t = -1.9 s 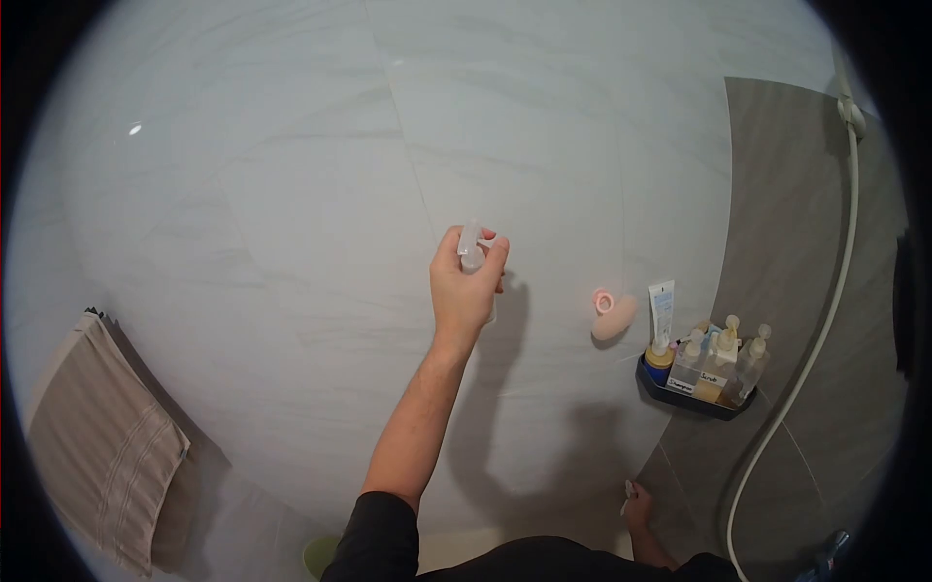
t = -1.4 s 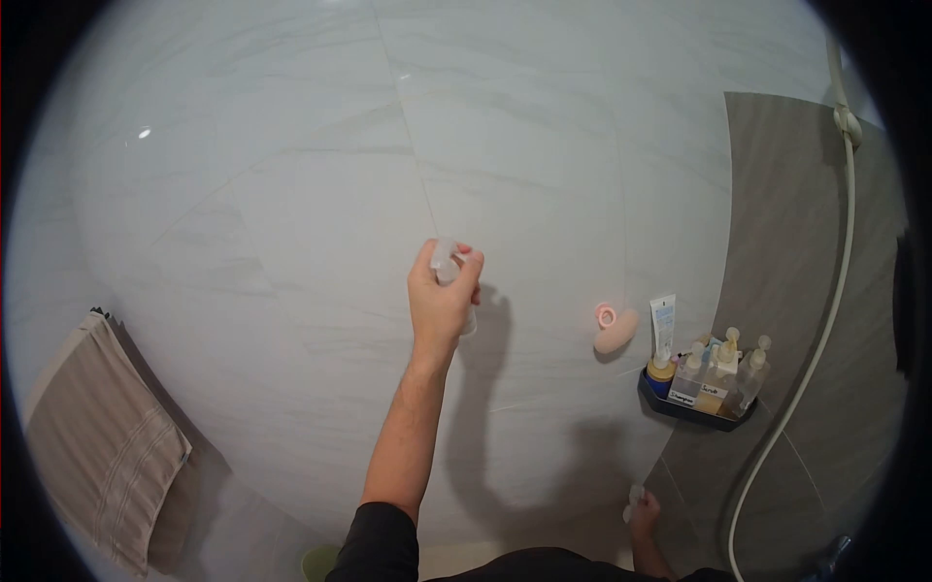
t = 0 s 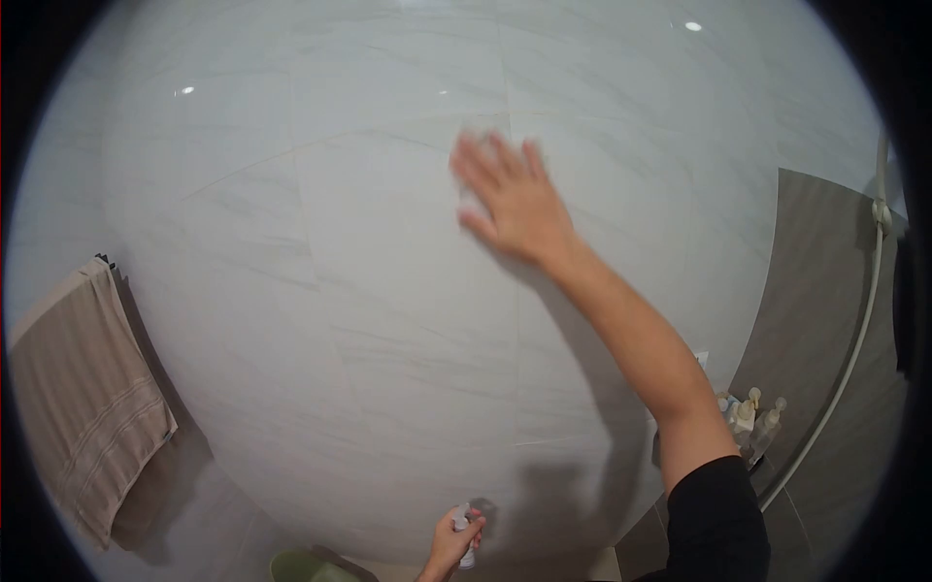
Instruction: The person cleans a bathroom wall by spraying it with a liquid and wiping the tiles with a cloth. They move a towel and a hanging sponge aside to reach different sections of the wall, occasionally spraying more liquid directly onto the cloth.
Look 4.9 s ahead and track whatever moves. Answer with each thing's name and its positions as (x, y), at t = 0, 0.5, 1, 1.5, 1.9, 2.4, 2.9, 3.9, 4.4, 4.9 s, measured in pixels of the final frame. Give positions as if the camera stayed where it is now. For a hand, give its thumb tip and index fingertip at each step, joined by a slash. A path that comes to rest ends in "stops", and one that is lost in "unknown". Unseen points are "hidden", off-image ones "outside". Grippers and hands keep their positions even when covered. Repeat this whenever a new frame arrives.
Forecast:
small clear spray bottle: (463, 527) (483, 527) (486, 528) (494, 531) (498, 536) (496, 542) (495, 543) (494, 543) (485, 547) (495, 542)
white wiping cloth: (473, 160) (516, 135) (609, 154) (567, 79) (507, 339) (574, 160) (537, 399) (577, 351) (614, 288) (588, 350)
left hand: (483, 519)/(478, 515) (505, 525)/(502, 519) (508, 526)/(504, 520) (516, 529)/(511, 523) (519, 533)/(516, 528) (516, 540)/(512, 534) (516, 542)/(514, 537) (516, 543)/(512, 538) (507, 545)/(504, 540) (518, 541)/(514, 536)
right hand: (465, 214)/(461, 156) (485, 197)/(490, 135) (572, 215)/(593, 154) (524, 133)/(529, 79) (506, 401)/(486, 357) (549, 211)/(546, 156) (523, 443)/(517, 407) (540, 397)/(554, 356) (576, 333)/(601, 289) (554, 388)/(580, 347)

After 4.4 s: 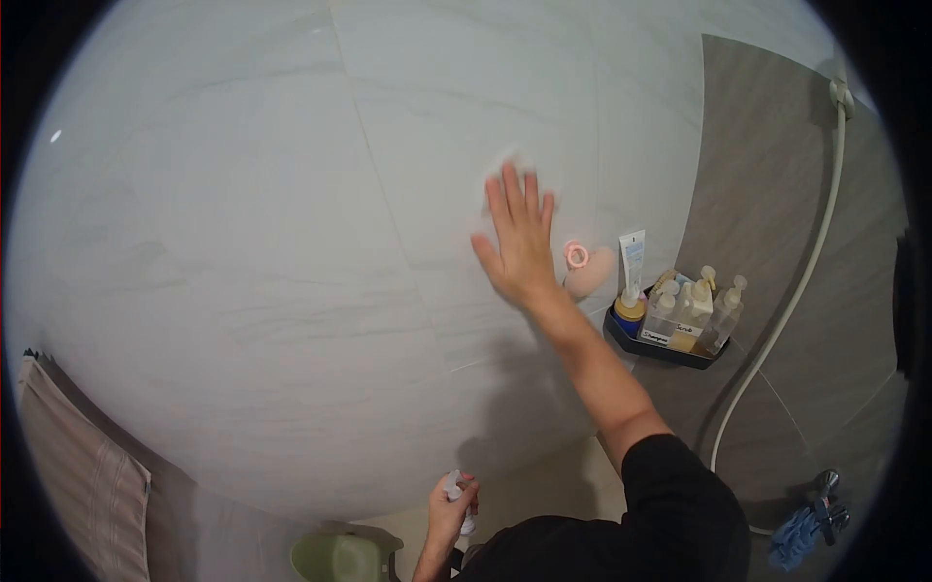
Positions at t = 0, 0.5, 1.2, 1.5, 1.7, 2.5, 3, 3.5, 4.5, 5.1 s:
small clear spray bottle: (454, 492) (462, 485) (474, 473) (468, 480) (473, 472) (448, 464) (383, 461) hidden hidden hidden
white wiping cloth: (510, 175) (498, 252) (608, 30) outside (409, 50) outside hidden hidden outside (101, 129)
left hand: (476, 484)/(471, 479) (485, 478)/(480, 473) (493, 465)/(491, 466) (485, 470)/(484, 471) (492, 466)/(490, 461) (462, 464)/(456, 449) (401, 466)/(394, 446) (338, 465)/(342, 457) (318, 457)/(326, 450) (327, 453)/(335, 446)
right hand: (474, 237)/(492, 180) (470, 305)/(488, 252) (556, 63)/(586, 20) (506, 18)/outside (397, 158)/(371, 75) outside (246, 7)/outside (152, 47)/outside unknown

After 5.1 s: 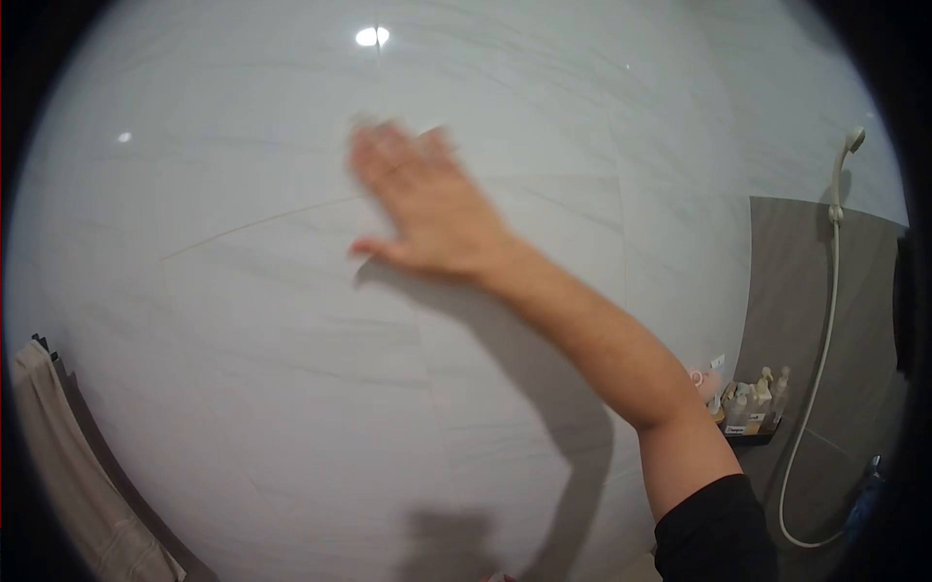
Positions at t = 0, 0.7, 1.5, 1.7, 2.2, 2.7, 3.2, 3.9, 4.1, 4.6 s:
small clear spray bottle: hidden (510, 575) (629, 509) (639, 508) (668, 502) (741, 359) (751, 263) (726, 323) (721, 325) (706, 396)
white wiping cloth: (396, 143) (538, 135) (691, 137) (723, 136) (727, 218) (786, 247) (818, 332) (811, 334) (809, 306) (663, 280)
left hand: (494, 571)/(490, 566) (534, 570)/(528, 565) (647, 503)/(635, 503) (649, 500)/(643, 501) (683, 494)/(673, 493) (751, 356)/(743, 350) (764, 257)/(752, 267) (738, 322)/(729, 328) (734, 324)/(724, 326) (717, 384)/(709, 381)
right hand: (357, 242)/(360, 144) (499, 220)/(508, 133) (679, 170)/(677, 126) (711, 145)/(713, 123) (715, 255)/(719, 217) (792, 256)/(786, 236) (826, 345)/(823, 322) (820, 342)/(816, 324) (813, 315)/(811, 300) (663, 331)/(660, 293)

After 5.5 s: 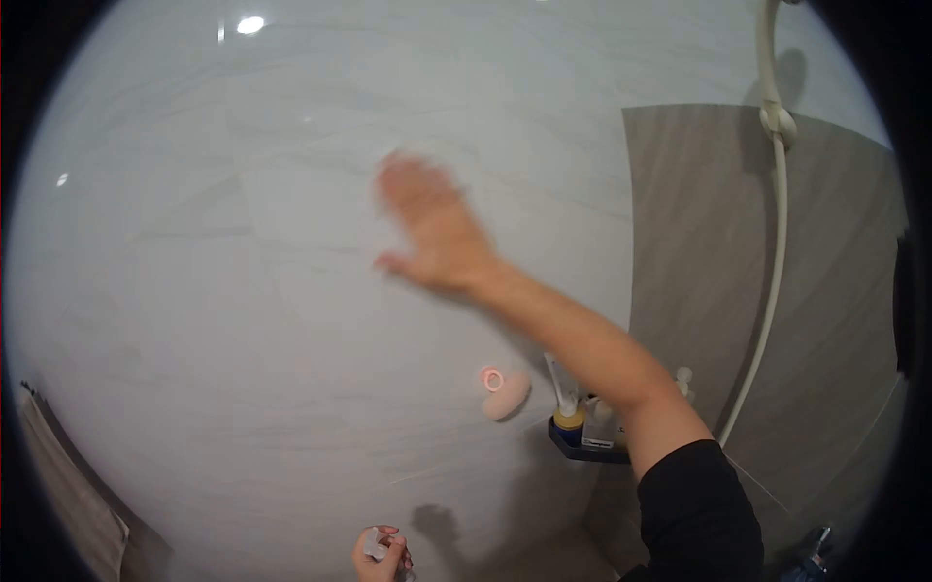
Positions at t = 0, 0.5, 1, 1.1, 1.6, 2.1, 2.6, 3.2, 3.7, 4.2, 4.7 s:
small clear spray bottle: (377, 547) (398, 569) (429, 550) (426, 555) (434, 546) (426, 556) (425, 560) (432, 560) stops
white wiping cloth: (418, 175) (620, 153) (476, 231) (572, 196) (432, 288) (586, 224) (612, 262) (600, 258) (591, 245) (603, 244) (586, 194)
left hand: (397, 536)/(394, 530) (422, 558)/(417, 552) (457, 544)/(450, 536) (455, 549)/(448, 541) (465, 541)/(458, 534) (453, 549)/(446, 542) (454, 554)/(448, 547) (463, 555)/(457, 547) (466, 549)/(460, 542) (457, 549)/(451, 542) (457, 549)/(454, 542)
right hand: (381, 253)/(387, 174) (581, 143)/(611, 122) (451, 296)/(447, 230) (527, 226)/(559, 179) (414, 349)/(418, 276) (535, 234)/(582, 206) (588, 258)/(617, 250) (565, 269)/(596, 246) (555, 256)/(594, 233) (567, 230)/(603, 226) (546, 212)/(579, 179)

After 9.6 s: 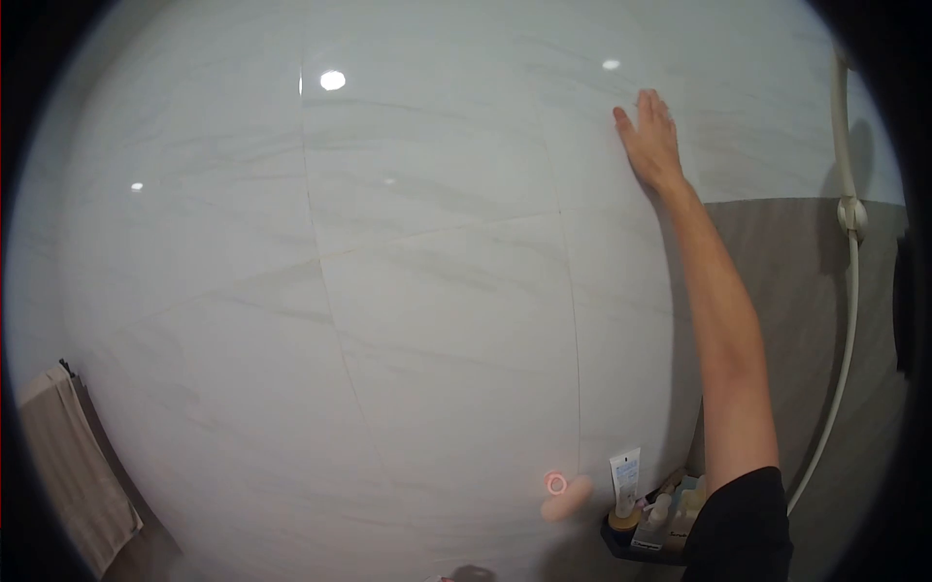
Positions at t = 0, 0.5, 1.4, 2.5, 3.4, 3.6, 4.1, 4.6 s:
white wiping cloth: hidden (436, 351) (477, 541) (483, 500) (456, 504) (404, 331) (463, 389) (520, 364)

